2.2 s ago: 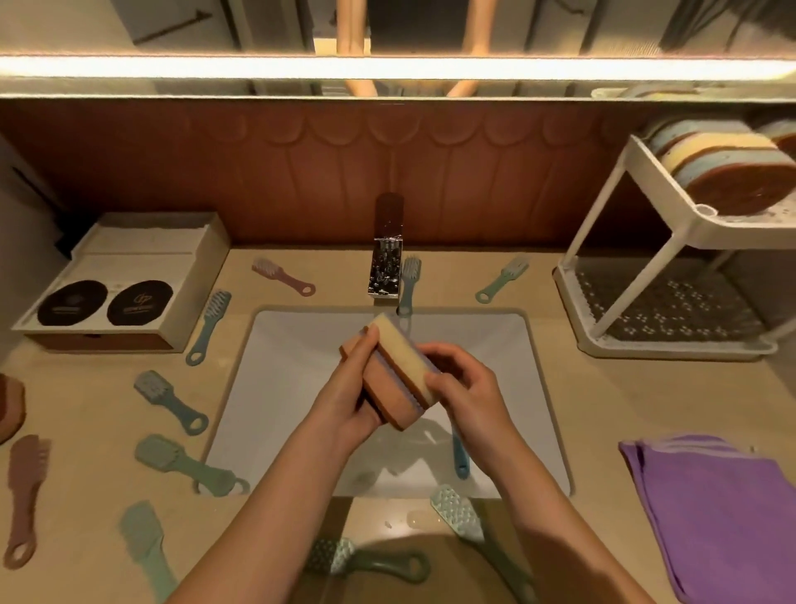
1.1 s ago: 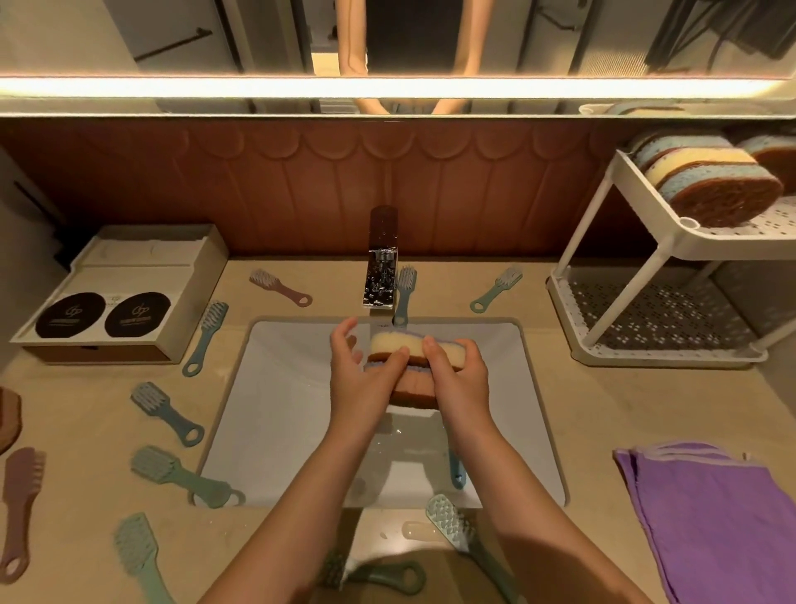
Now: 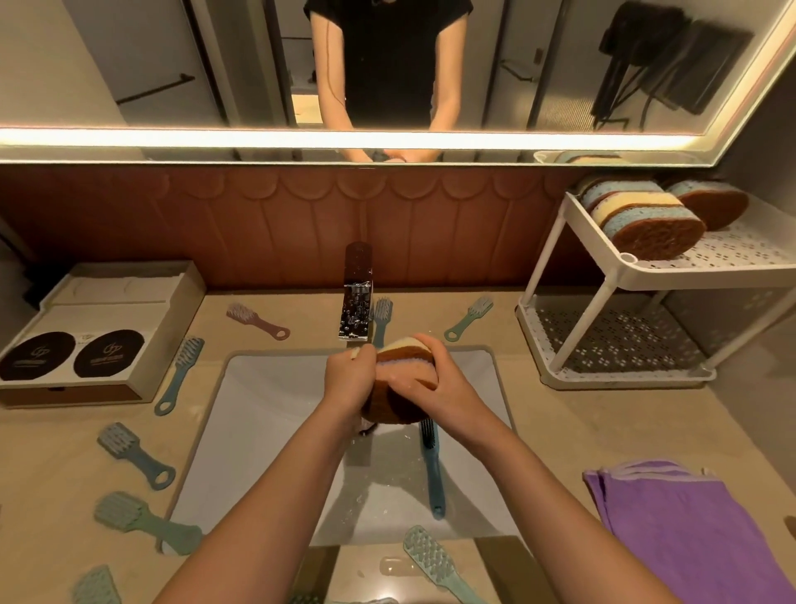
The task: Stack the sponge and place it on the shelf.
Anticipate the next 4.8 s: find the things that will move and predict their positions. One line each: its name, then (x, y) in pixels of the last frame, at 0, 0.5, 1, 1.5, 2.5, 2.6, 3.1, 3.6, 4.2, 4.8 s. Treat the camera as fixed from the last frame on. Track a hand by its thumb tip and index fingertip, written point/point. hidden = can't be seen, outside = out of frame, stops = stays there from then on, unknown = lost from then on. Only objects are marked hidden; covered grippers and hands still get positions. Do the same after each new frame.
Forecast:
stacked yellow and orange sponges: (400, 380) (428, 374) (444, 341) (485, 326) (695, 180) (726, 174) (760, 187) (733, 219) (718, 224) (726, 215)
left hand: (371, 351)/(384, 363) (416, 325)/(423, 351) (420, 318)/(427, 314) (463, 282)/(471, 322) (656, 224)/(671, 151) (689, 219)/(715, 144) (677, 218)/(670, 180) (669, 219)/(664, 181) (668, 221)/(662, 184) (677, 225)/(663, 189)
right hand: (384, 375)/(401, 335) (447, 325)/(441, 347) (464, 318)/(455, 329) (517, 278)/(488, 324) (704, 166)/(674, 186) (719, 155)/(704, 171) outside (758, 192)/(757, 206) (748, 189)/(737, 219) (718, 195)/(776, 181)

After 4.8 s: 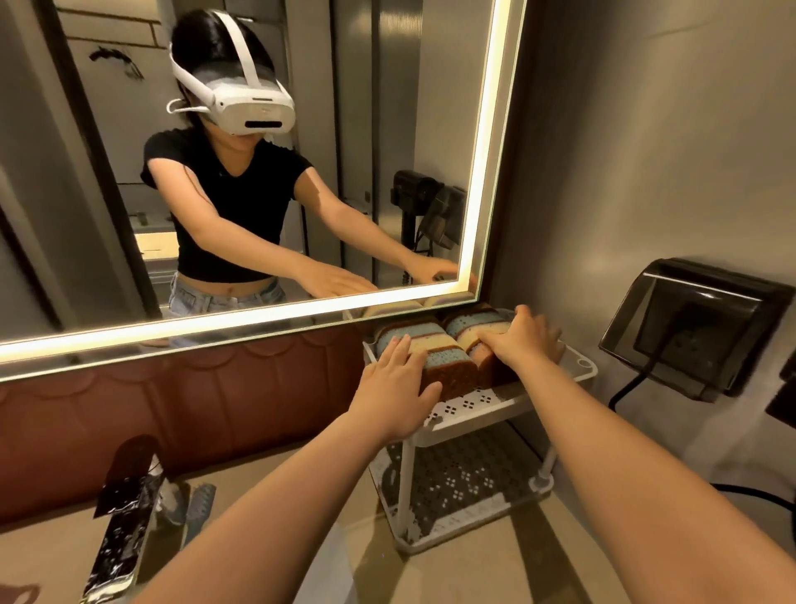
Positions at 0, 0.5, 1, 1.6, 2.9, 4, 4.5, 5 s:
stacked yellow and orange sponges: (486, 351) (503, 349) stops
left hand: (440, 377)/(427, 339) (331, 436)/(336, 424) outside outside outside outside outside outside
right hand: (480, 331)/(518, 310) (349, 351)/(356, 354) outside outside outside outside outside outside

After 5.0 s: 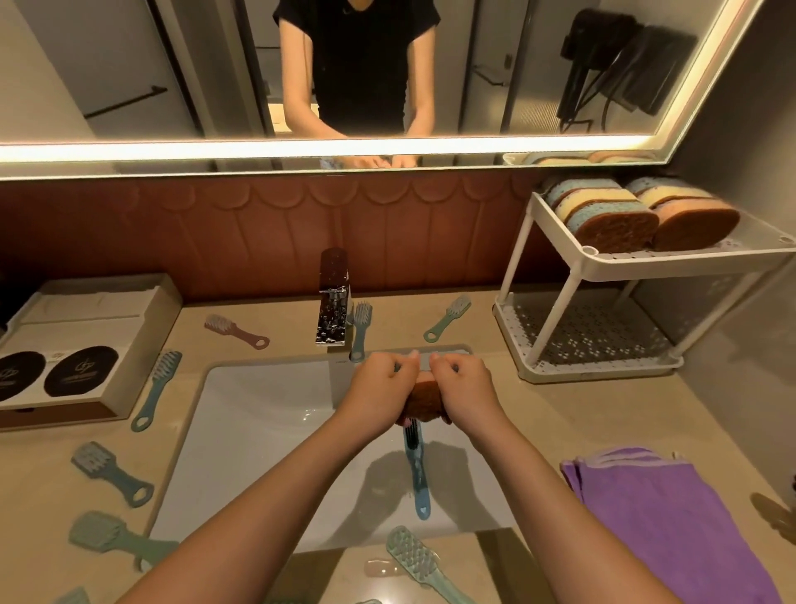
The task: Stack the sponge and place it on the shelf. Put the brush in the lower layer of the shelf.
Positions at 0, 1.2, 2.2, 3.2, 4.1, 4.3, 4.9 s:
orange sponge with brown scouring pad: (424, 390) (652, 213) (634, 241) (624, 240) stops
light green brush: outside outside outside outside outside outside (342, 487)
light green brush: (427, 568) (427, 568) (427, 568) (427, 568) (407, 582) (408, 577) (436, 495)
left hand: (422, 347)/(420, 388) (635, 210)/(627, 185) (619, 234)/(622, 204) (409, 419)/(409, 395) outside/(285, 572) outside/(283, 580) (330, 536)/(314, 525)
right hand: (432, 353)/(444, 387) (698, 187)/(691, 182) (657, 222)/(652, 228) (440, 410)/(436, 406) (397, 575)/(419, 522) (411, 567)/(418, 529) (436, 496)/(437, 462)

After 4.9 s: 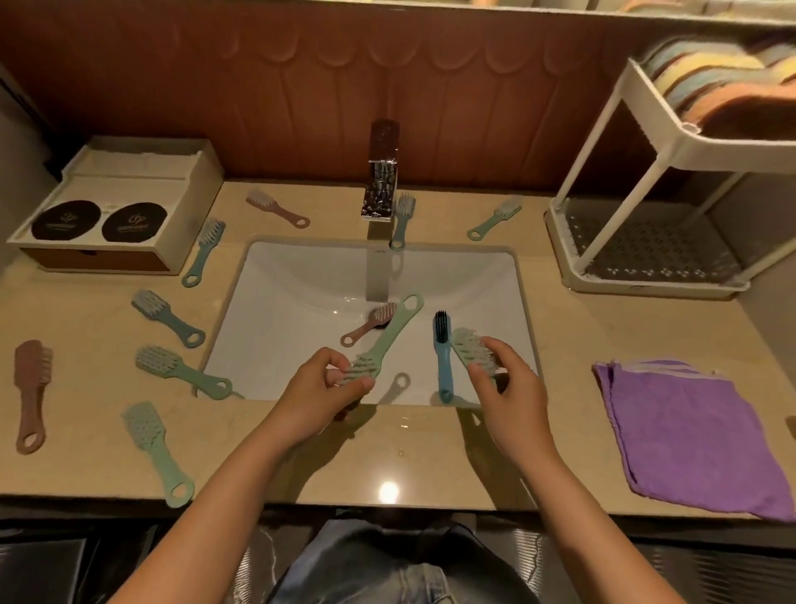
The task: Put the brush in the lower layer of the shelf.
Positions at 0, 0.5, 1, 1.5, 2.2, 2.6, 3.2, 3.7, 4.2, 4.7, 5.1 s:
light green brush: (384, 340) (478, 280) (523, 274) (528, 276) (591, 281) (629, 274) (600, 264) (601, 268) (616, 262) stops
light green brush: (478, 354) (593, 292) (613, 269) (606, 276) (620, 277) stops
left hand: (370, 380)/(355, 371) (436, 287)/(451, 289) (482, 287)/(494, 287) (491, 285)/(502, 287) (564, 279)/(561, 279) (601, 262)/(599, 263) (618, 230)/(609, 224) (619, 230)/(610, 225) (571, 286)/(566, 284) (437, 338)/(434, 340) (356, 351)/(349, 349)
right hand: (474, 361)/(477, 333) (591, 293)/(592, 278) (613, 260)/(608, 257) (608, 270)/(594, 270) (566, 285)/(562, 260) (619, 274)/(612, 262) (607, 249)/(599, 248) (603, 261)/(592, 256) (600, 281)/(598, 285) (488, 342)/(479, 349) (436, 333)/(439, 339)

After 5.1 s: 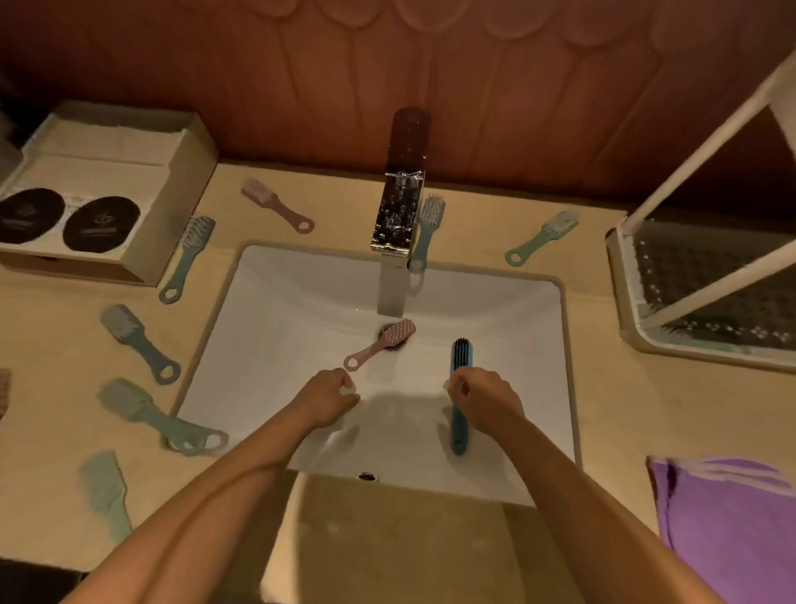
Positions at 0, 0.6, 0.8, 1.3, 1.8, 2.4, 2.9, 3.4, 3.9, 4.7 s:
light green brush: (541, 238) (541, 238) (540, 243) (529, 274) (506, 349) (497, 416) (540, 415) (650, 387) (692, 301) (674, 298)
pink brush: (379, 344) (383, 338) (386, 337) (383, 358) (398, 381) (427, 383) (479, 364) (580, 334) (570, 293) (574, 302)
left hand: (356, 394)/(349, 386) (372, 343)/(354, 342) (366, 346)/(359, 340) (372, 368)/(357, 364) (396, 388)/(387, 401) (416, 375)/(441, 417) (499, 391)/(492, 396) (564, 336)/(581, 359) (552, 298)/(570, 311) (553, 305)/(571, 321)
right hand: (453, 384)/(455, 388) (507, 273)/(514, 253) (513, 268)/(516, 267) (517, 299)/(535, 288) (509, 389)/(507, 371) (575, 439)/(547, 430) (573, 422)/(575, 375) (655, 391)/(656, 367) (702, 299)/(701, 293) (688, 300)/(681, 284)

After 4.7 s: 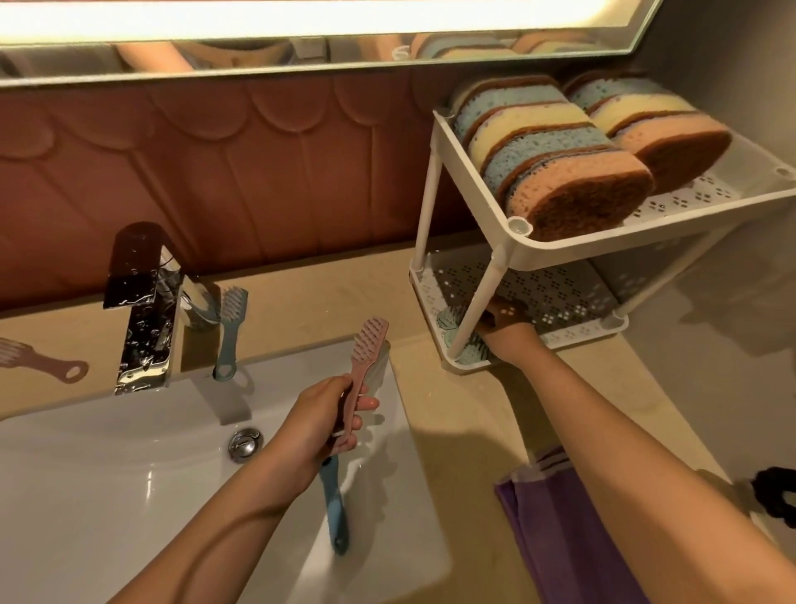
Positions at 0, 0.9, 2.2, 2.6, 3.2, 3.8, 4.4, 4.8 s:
light green brush: (470, 319) (500, 319) (500, 319) (500, 319) (500, 319) hidden hidden hidden
pink brush: (359, 371) (463, 408) hidden (456, 299) (495, 302) hidden hidden hidden
gray-blue brush: (229, 333) (229, 333) (229, 333) (229, 333) (229, 333) (229, 333) (245, 383) (248, 375)
left hand: (349, 377)/(371, 386) (454, 429)/(465, 443) (490, 315)/(486, 312) (488, 315)/(478, 313) (437, 365)/(441, 350) (169, 471)/(184, 466) (44, 394)/(47, 404) (55, 353)/(17, 366)
right hand: (477, 318)/(471, 303) (463, 380)/(472, 352) unknown

